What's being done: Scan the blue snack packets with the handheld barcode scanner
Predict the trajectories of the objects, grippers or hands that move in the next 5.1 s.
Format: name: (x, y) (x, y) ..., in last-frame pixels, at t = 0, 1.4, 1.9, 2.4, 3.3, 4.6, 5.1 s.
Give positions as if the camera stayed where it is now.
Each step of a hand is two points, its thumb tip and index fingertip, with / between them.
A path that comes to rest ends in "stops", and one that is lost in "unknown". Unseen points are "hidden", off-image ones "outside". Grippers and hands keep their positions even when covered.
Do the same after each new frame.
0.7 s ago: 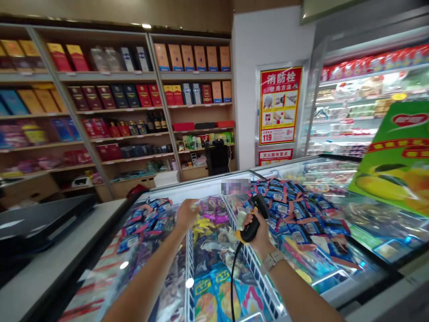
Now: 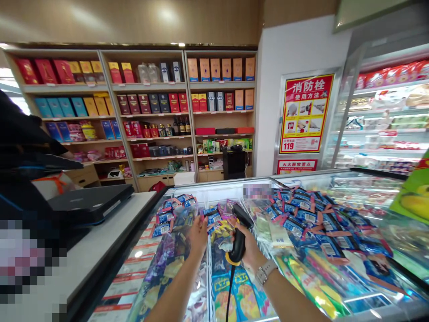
black and yellow barcode scanner: (239, 233) (232, 229) (233, 229) (273, 230) (289, 224) (240, 233) (233, 232)
blue snack packet: (213, 218) (209, 220) (216, 220) (223, 220) hidden hidden hidden
left hand: (208, 216)/(208, 218) (204, 219)/(204, 230) unknown
right hand: (235, 223)/(234, 222) (231, 235)/(234, 242) (231, 236)/(235, 246) (269, 217)/(269, 221) (289, 213)/(287, 217) (236, 223)/(236, 223) (228, 239)/(234, 249)

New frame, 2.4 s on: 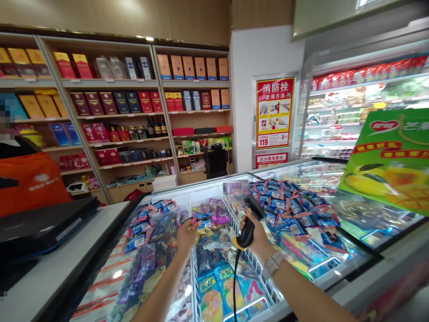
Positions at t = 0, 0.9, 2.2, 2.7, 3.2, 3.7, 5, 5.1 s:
black and yellow barcode scanner: (249, 223) (263, 214) (220, 231) (212, 231) (242, 225) (279, 215) (218, 227) (213, 228)
blue snack packet: hidden hidden (194, 223) (188, 223) (229, 211) (264, 201) hidden hidden
left hand: (201, 221)/(199, 226) (216, 198)/(217, 196) (195, 224)/(193, 228) (187, 222)/(185, 232) unknown
right hand: (245, 211)/(246, 215) (262, 204)/(261, 208) (215, 222)/(215, 221) (207, 240)/(214, 248) (237, 215)/(238, 219) (281, 207)/(279, 211) unknown

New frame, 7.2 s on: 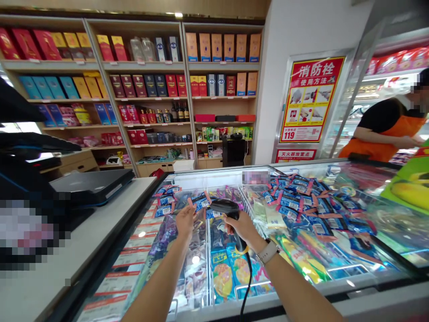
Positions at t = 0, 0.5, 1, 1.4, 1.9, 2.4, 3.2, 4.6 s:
black and yellow barcode scanner: (229, 214) (294, 215) (288, 210) (229, 213) (231, 217) (234, 214) (226, 214) (262, 203)
blue snack packet: (200, 203) (271, 202) hidden hidden hidden hidden hidden hidden
blue snack packet: (214, 214) (214, 214) (214, 214) (206, 207) (198, 212) (216, 208) (203, 203) hidden
blue snack packet: (213, 201) (213, 201) (213, 201) (207, 200) (191, 201) (191, 201) (191, 201) hidden
left hand: (198, 206)/(196, 207) (267, 200)/(265, 201) (249, 191)/(250, 189) (212, 209)/(212, 204) (200, 211)/(194, 209) (217, 211)/(211, 206) (201, 202)/(198, 207) (209, 195)/(207, 189)
right hand: (223, 217)/(226, 222) (294, 206)/(294, 211) (286, 202)/(286, 205) (228, 202)/(231, 207) (225, 210)/(226, 211) (230, 207)/(227, 203) (224, 221)/(230, 232) (258, 193)/(259, 199)

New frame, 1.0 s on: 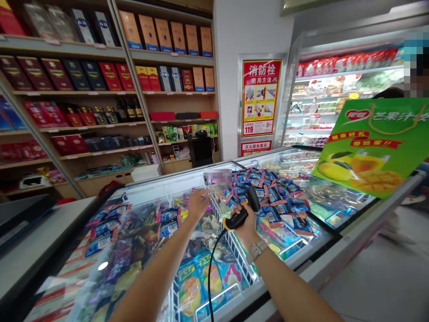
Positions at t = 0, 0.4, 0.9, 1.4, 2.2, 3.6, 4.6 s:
black and yellow barcode scanner: (244, 210) (185, 229) (186, 234) (189, 230) (180, 232) (218, 210) (181, 238)
blue snack packet: (169, 229) (160, 226) (150, 236) (170, 226) (152, 225) hidden hidden
blue snack packet: (170, 216) (159, 218) (134, 227) (134, 227) (134, 227) hidden (156, 228)
left hand: (209, 196)/(211, 193) (169, 226)/(169, 220) (154, 232)/(146, 232) (171, 229)/(167, 224) (151, 224)/(149, 229) (166, 210)/(163, 203) (155, 231)/(158, 233)
right hand: (241, 202)/(242, 205) (182, 217)/(188, 221) (178, 228)/(182, 227) (183, 224)/(181, 218) (177, 242)/(184, 254) (213, 201)/(216, 206) (175, 228)/(173, 227)

